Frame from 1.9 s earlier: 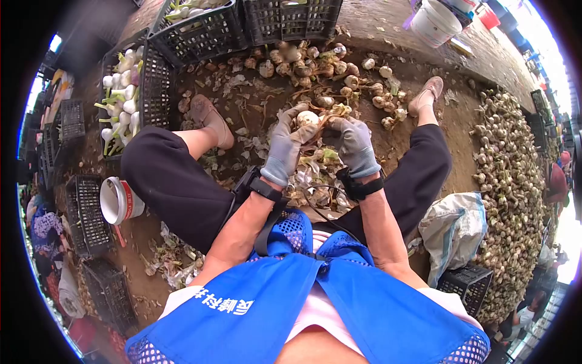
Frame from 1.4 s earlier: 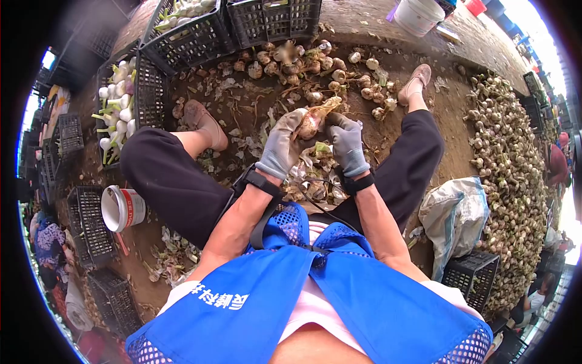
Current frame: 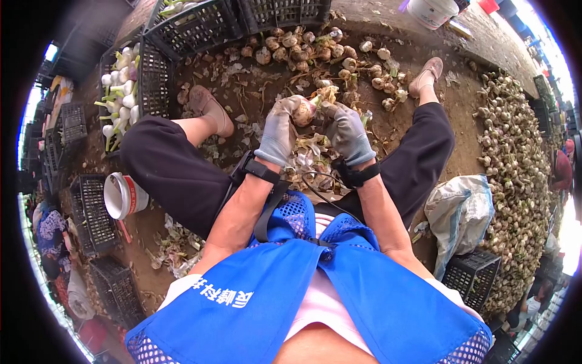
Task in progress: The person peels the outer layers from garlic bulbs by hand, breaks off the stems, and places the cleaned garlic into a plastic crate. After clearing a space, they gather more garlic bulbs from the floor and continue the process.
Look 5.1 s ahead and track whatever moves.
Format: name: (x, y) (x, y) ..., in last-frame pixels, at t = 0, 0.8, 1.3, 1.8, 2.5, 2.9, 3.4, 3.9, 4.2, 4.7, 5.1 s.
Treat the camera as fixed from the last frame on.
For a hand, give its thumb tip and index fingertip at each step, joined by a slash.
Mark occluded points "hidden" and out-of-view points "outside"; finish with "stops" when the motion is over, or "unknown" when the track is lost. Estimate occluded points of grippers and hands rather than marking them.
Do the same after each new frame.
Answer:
large garlic bulb with green stem: (304, 112) (305, 106) (299, 116) (300, 124) (308, 131) (310, 130) (299, 120) (301, 122) (298, 120) (301, 119) (296, 118)
left hand: (294, 102)/(301, 99) (314, 107)/(304, 95) (286, 97)/(310, 106) (288, 101)/(307, 108) (319, 116)/(323, 113) (300, 109)/(313, 111) (289, 99)/(295, 97) (301, 103)/(302, 101) (277, 96)/(296, 97) (292, 96)/(300, 98) (279, 103)/(290, 100)
right hand: (323, 103)/(319, 105) (324, 125)/(319, 120) (320, 116)/(313, 107) (331, 131)/(320, 127) (349, 122)/(341, 121) (346, 108)/(342, 103) (322, 110)/(315, 107) (314, 122)/(311, 111) (314, 138)/(306, 131) (311, 127)/(312, 125) (315, 130)/(313, 128)

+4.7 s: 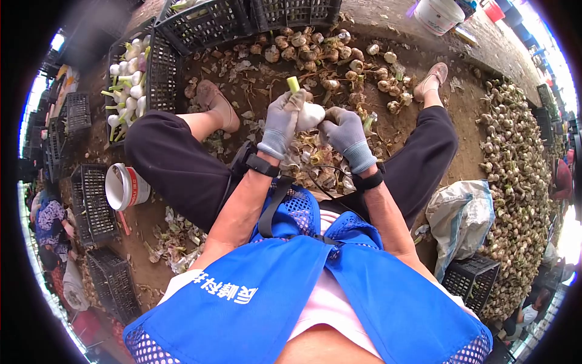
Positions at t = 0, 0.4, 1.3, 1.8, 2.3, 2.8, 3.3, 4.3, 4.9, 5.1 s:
large garlic bulb with green stem: (309, 115) (304, 114) (281, 118) (276, 96) hidden hidden hidden hidden hidden hidden
small garlic bulb with thin green stem: hidden hidden hidden hidden hidden (406, 73) (304, 94) (313, 104) (310, 116) (308, 108)
left hand: (302, 91)/(310, 95) (288, 99)/(299, 97) (257, 101)/(273, 109) (261, 94)/(258, 88) (274, 103)/(282, 106) (298, 106)/(304, 110) (295, 87)/(301, 85) (301, 95)/(312, 95) (299, 102)/(317, 111) (296, 94)/(318, 105)
right hand: (319, 123)/(319, 122) (322, 127)/(319, 126) (297, 139)/(299, 138) (285, 88)/(278, 88) (328, 19)/(329, 13) (404, 76)/(403, 75) (321, 75)/(314, 74) (330, 97)/(323, 93) (327, 110)/(319, 104) (329, 111)/(322, 106)

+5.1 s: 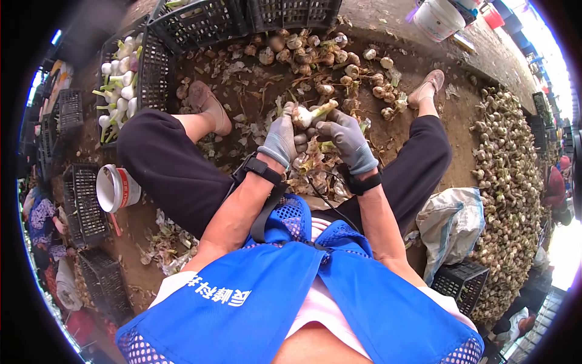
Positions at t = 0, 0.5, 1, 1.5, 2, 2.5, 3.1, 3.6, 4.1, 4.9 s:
small garlic bulb with thin green stem: (302, 117) (304, 120) (303, 123) (308, 124) (307, 122) (307, 122) (298, 120) (303, 124) (269, 11) hidden
garlic bulb with long stem: (387, 113) (387, 113) (387, 113) (387, 113) (387, 113) (387, 113) (387, 113) (387, 113) (387, 113) (359, 97)
left hand: (290, 102)/(312, 114) (295, 105)/(311, 116) (304, 107)/(313, 109) (303, 104)/(315, 106) (304, 105)/(309, 105) (308, 108)/(308, 108) (288, 102)/(298, 107) (295, 110)/(308, 107) (271, 118)/(279, 121) (306, 114)/(305, 106)
right hand: (323, 122)/(316, 116) (326, 123)/(320, 117) (333, 118)/(327, 113) (323, 113)/(319, 108) (320, 114)/(317, 109) (319, 120)/(318, 111) (320, 128)/(318, 119) (301, 133)/(299, 116) (280, 29)/(275, 22) (359, 93)/(355, 93)

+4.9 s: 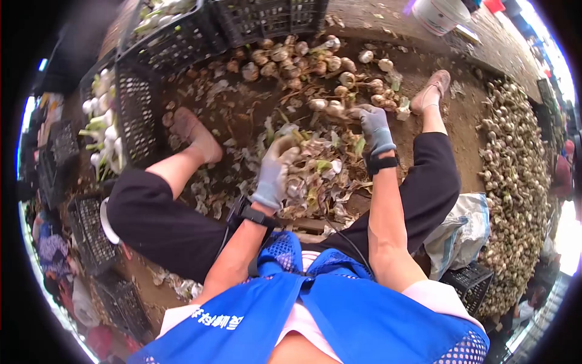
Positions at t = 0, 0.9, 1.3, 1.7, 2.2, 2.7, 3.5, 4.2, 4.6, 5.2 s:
garlic bulb with long stem: (356, 113) (278, 165) (253, 157) (243, 156) (255, 160) (294, 155) (295, 158) (294, 160) (304, 160) (296, 161)
left hand: (294, 149)/(293, 138) (273, 155)/(279, 156) (249, 150)/(251, 159) (249, 148)/(246, 140) (250, 149)/(254, 146) (292, 152)/(296, 139) (300, 161)/(296, 141) (291, 153)/(295, 148) (291, 147)/(299, 145) (275, 141)/(300, 152)
right hand: (355, 110)/(351, 109) (283, 159)/(275, 153) (260, 132)/(254, 135) (238, 180)/(237, 171) (268, 154)/(260, 155) (317, 147)/(310, 147) (318, 149)/(311, 152) (314, 157)/(309, 152) (323, 167)/(313, 161) (314, 162)/(307, 153)

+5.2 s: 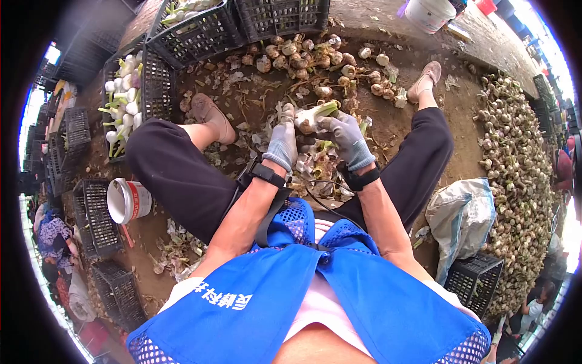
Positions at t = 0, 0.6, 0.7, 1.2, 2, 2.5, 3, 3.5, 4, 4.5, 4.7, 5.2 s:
garlic bulb with long stem: (306, 121) (306, 122) (306, 121) (297, 125) (305, 121) (305, 120) (294, 119) (308, 126) (288, 123) (299, 137) (297, 128) hidden
left hand: (287, 106)/(308, 118) (292, 105)/(316, 121) (294, 103)/(318, 118) (300, 116)/(301, 111) (295, 107)/(306, 103) (309, 113)/(308, 111) (286, 105)/(291, 101) (305, 115)/(311, 112) (263, 102)/(278, 110) (294, 124)/(296, 124) (264, 120)/(269, 122) (273, 122)/(281, 124)
right hand: (321, 119)/(315, 114) (330, 123)/(323, 119) (330, 125)/(323, 122) (317, 128)/(312, 123) (323, 113)/(319, 109) (318, 122)/(317, 114) (315, 131)/(314, 127) (316, 130)/(314, 132) (306, 133)/(307, 120) (296, 138)/(289, 134) (299, 122)/(303, 127) (254, 6)/(248, 4)

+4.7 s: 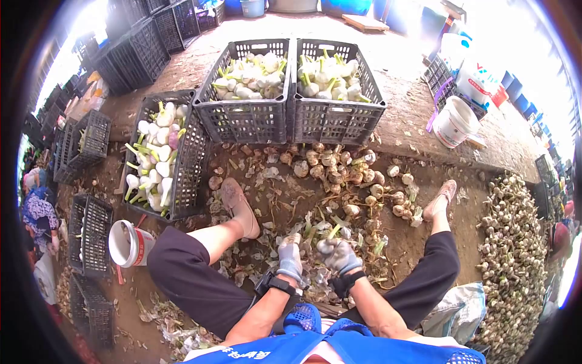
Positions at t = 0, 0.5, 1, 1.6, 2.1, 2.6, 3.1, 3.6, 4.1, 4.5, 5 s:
garlic bulb with short stem: (416, 218) (416, 218) (416, 215) (328, 243) (348, 249) (349, 252) (339, 248) (351, 253) stops
left hand: (298, 235)/(301, 236) (306, 239)/(314, 241) (322, 242)/(329, 249) (318, 234)/(326, 227) (353, 252)/(351, 236) (351, 253)/(348, 239) (327, 236)/(337, 239) (341, 241)/(350, 244) (350, 246)/(351, 238) (337, 242)/(348, 245) (341, 244)/(346, 245)
right hand: (328, 240)/(331, 246) (321, 128)/(316, 121) (411, 221)/(417, 218) (333, 250)/(335, 235) (366, 243)/(360, 243) (362, 259)/(360, 251) (352, 251)/(347, 246) (360, 260)/(356, 253) (366, 254)/(361, 250) (363, 258)/(361, 255) (363, 253)/(361, 250)

